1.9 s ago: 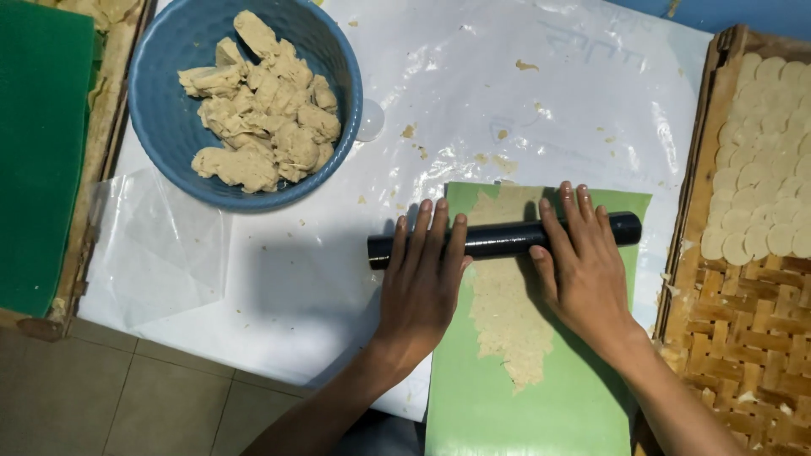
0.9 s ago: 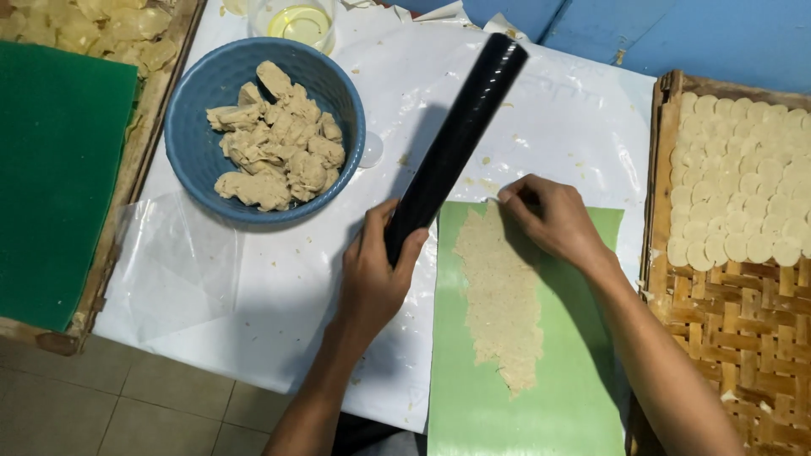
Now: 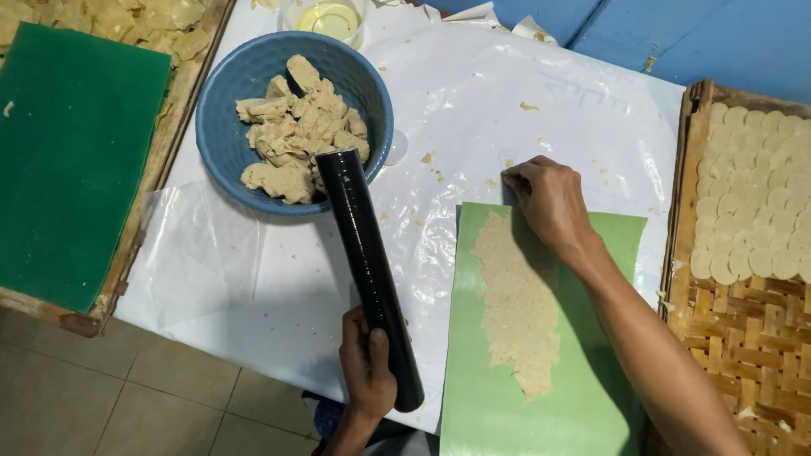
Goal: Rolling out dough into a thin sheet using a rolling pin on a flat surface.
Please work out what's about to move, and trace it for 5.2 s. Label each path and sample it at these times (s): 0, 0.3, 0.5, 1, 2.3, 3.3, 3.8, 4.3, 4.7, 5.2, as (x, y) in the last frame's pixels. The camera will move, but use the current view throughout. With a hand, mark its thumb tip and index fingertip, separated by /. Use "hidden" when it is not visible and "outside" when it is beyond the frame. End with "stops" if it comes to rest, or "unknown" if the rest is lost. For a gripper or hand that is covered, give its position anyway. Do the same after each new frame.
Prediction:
black rolling pin: (373, 281) (375, 283) (377, 281) (376, 284) (320, 296) (323, 297) (324, 302) (325, 290) stops
small lump of dough: hidden hidden hidden hidden hidden (346, 129) (347, 113) (563, 140) (586, 164) (584, 164)
left hand: (379, 332)/(385, 309) (382, 333)/(388, 311) (383, 332)/(388, 310) (384, 331)/(384, 308) (377, 322)/(340, 300) (376, 323)/(342, 302) (378, 328)/(348, 308) (388, 328)/(357, 310) stops
right hand: (517, 184)/(508, 174) (529, 201)/(511, 178) (518, 195)/(501, 180) (538, 168)/(526, 149) (349, 110)/(356, 114) (367, 143)/(363, 137) (348, 133)/(347, 109) (566, 151)/(575, 142) (611, 165)/(587, 150) (554, 211)/(538, 196)

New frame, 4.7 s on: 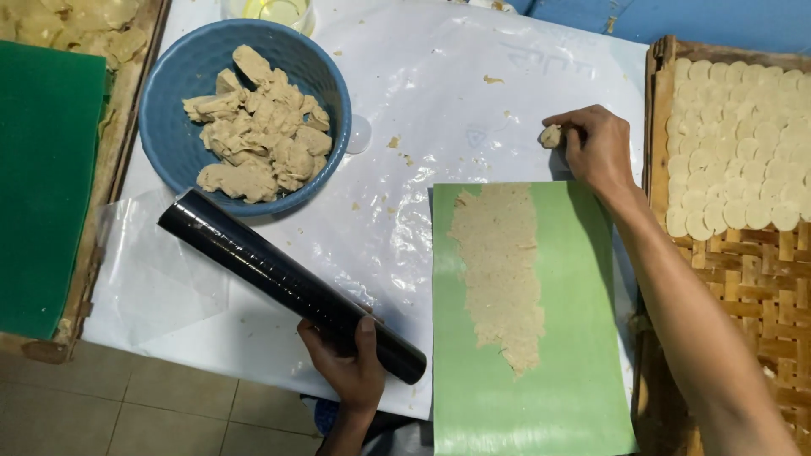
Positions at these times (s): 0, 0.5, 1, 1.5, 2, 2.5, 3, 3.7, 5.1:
black rolling pin: (294, 289) (299, 290) (327, 282) (433, 233) (450, 229) (450, 231) (444, 195) (462, 233) (463, 193)
left hand: (364, 321)/(329, 305) (365, 325)/(332, 307) (388, 331)/(352, 301) (423, 243)/(432, 210) (432, 248)/(426, 208) (441, 248)/(422, 199) (432, 168)/(410, 130) (435, 247)/(434, 214) (432, 166)/(414, 131)
right hand: (575, 134)/(550, 121) (520, 187)/(502, 173) (454, 244)/(441, 219) (487, 218)/(491, 182) (470, 235)/(474, 185) (475, 229)/(480, 180) (471, 150)/(481, 105) (473, 227)/(472, 182) (474, 135)/(484, 96)

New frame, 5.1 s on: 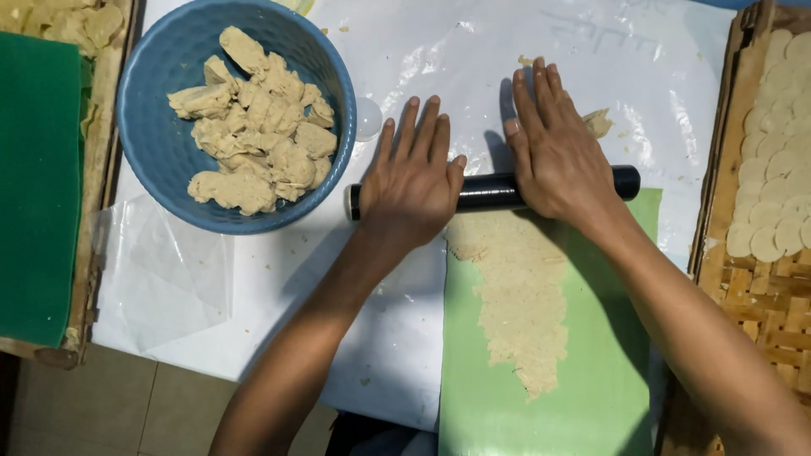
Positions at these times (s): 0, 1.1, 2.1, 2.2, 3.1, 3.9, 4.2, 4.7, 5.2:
black rolling pin: (494, 191) (497, 143) (496, 146) (493, 147) (503, 148) (494, 197) (488, 172) (491, 141) (493, 141)
left hand: (459, 161)/(439, 117) (457, 124)/(434, 134) (451, 114)/(426, 129) (449, 114)/(425, 128) (465, 172)/(450, 135) (473, 182)/(451, 137) (466, 149)/(437, 113) (465, 125)/(431, 132) (454, 107)/(430, 128)
right hand: (510, 125)/(525, 74) (458, 216)/(464, 200) (492, 157)/(485, 141) (481, 165)/(468, 153) (501, 225)/(497, 217) (522, 175)/(525, 129) (510, 126)/(517, 90) (540, 191)/(542, 194) (497, 163)/(482, 155)

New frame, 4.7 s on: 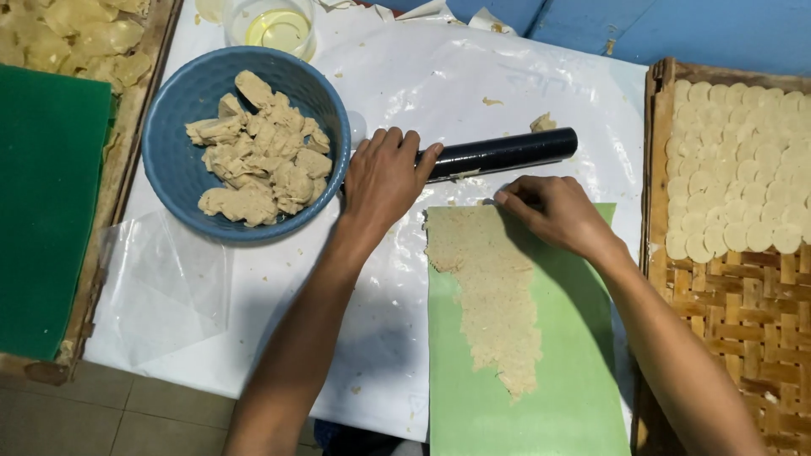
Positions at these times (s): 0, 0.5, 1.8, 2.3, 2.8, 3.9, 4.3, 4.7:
black rolling pin: (461, 161) (463, 160) (473, 234) (474, 212) (466, 183) (459, 149) stops
left hand: (439, 147)/(411, 154) (429, 131)/(410, 151) (457, 253)/(443, 220) (464, 213)/(436, 172) (450, 159)/(424, 132) (437, 142)/(408, 148) (439, 142)/(411, 148) (436, 176)/(421, 146)
right hand: (505, 203)/(507, 207) (467, 179)/(454, 172) (501, 236)/(494, 208) (486, 194)/(486, 150) (476, 144)/(475, 110) (481, 175)/(480, 167) (481, 205)/(479, 197) (478, 217)/(467, 207)

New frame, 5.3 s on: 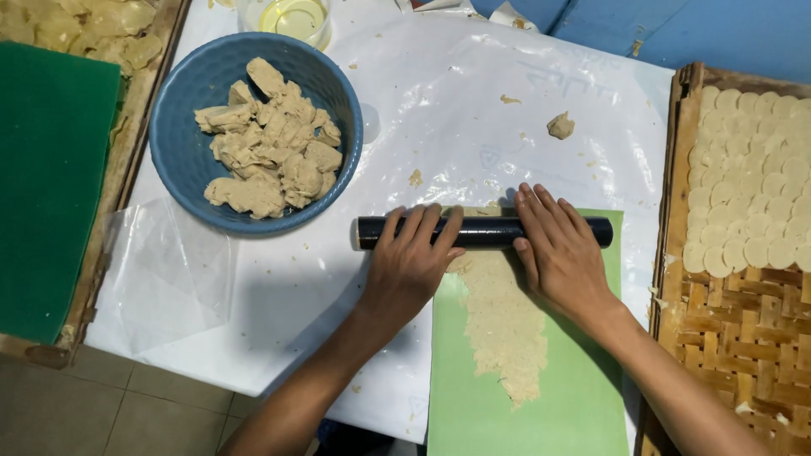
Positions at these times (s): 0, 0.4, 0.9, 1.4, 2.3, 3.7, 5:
black rolling pin: (484, 232) (480, 226) (479, 186) (475, 171) (479, 167) (486, 170) (494, 236)
light green mat with flattened dough: (527, 338) (527, 338) (527, 338) (527, 338) (527, 338) (539, 340) (551, 310)
left hand: (469, 247)/(460, 208) (464, 240)/(446, 190) (473, 171)/(448, 130) (454, 146)/(423, 156) (451, 132)/(427, 156) (461, 193)/(438, 166) (466, 215)/(451, 177)
right hand: (514, 233)/(512, 192) (506, 228)/(510, 178) (503, 146)/(510, 115) (517, 207)/(520, 203) (510, 185)/(509, 182) outside (529, 212)/(543, 168)

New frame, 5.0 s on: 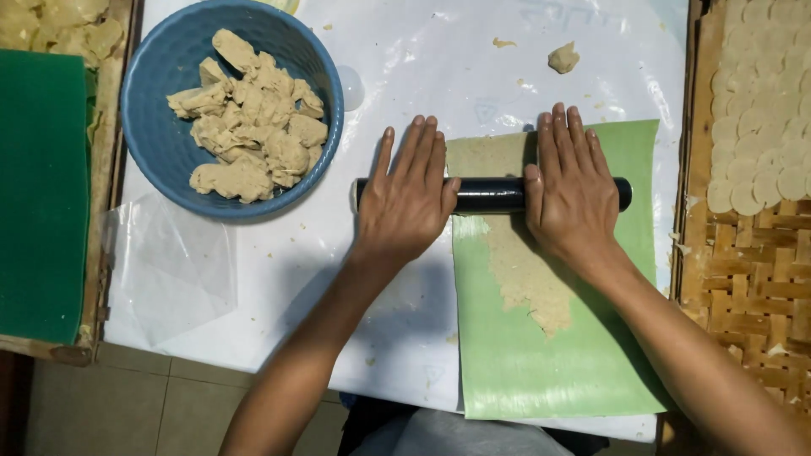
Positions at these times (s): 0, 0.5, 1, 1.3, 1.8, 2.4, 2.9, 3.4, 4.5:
black rolling pin: (492, 195) (491, 236) (505, 243) (507, 219) (502, 204) (508, 197) (516, 235) (513, 159) (514, 234)
left hand: (458, 175)/(440, 135) (450, 272)/(451, 224) (450, 250)/(455, 218) (467, 238)/(458, 191) (459, 205)/(436, 161) (457, 188)/(434, 138) (454, 245)/(454, 215) (464, 133)/(442, 89) (459, 223)/(434, 173)
right hand: (528, 165)/(543, 114) (522, 267)/(532, 215) (534, 234)/(546, 211) (524, 201)/(526, 157) (521, 176)/(535, 125) (520, 163)/(543, 105) (534, 237)/(543, 198) (531, 121)/(552, 68) (525, 226)/(548, 164)

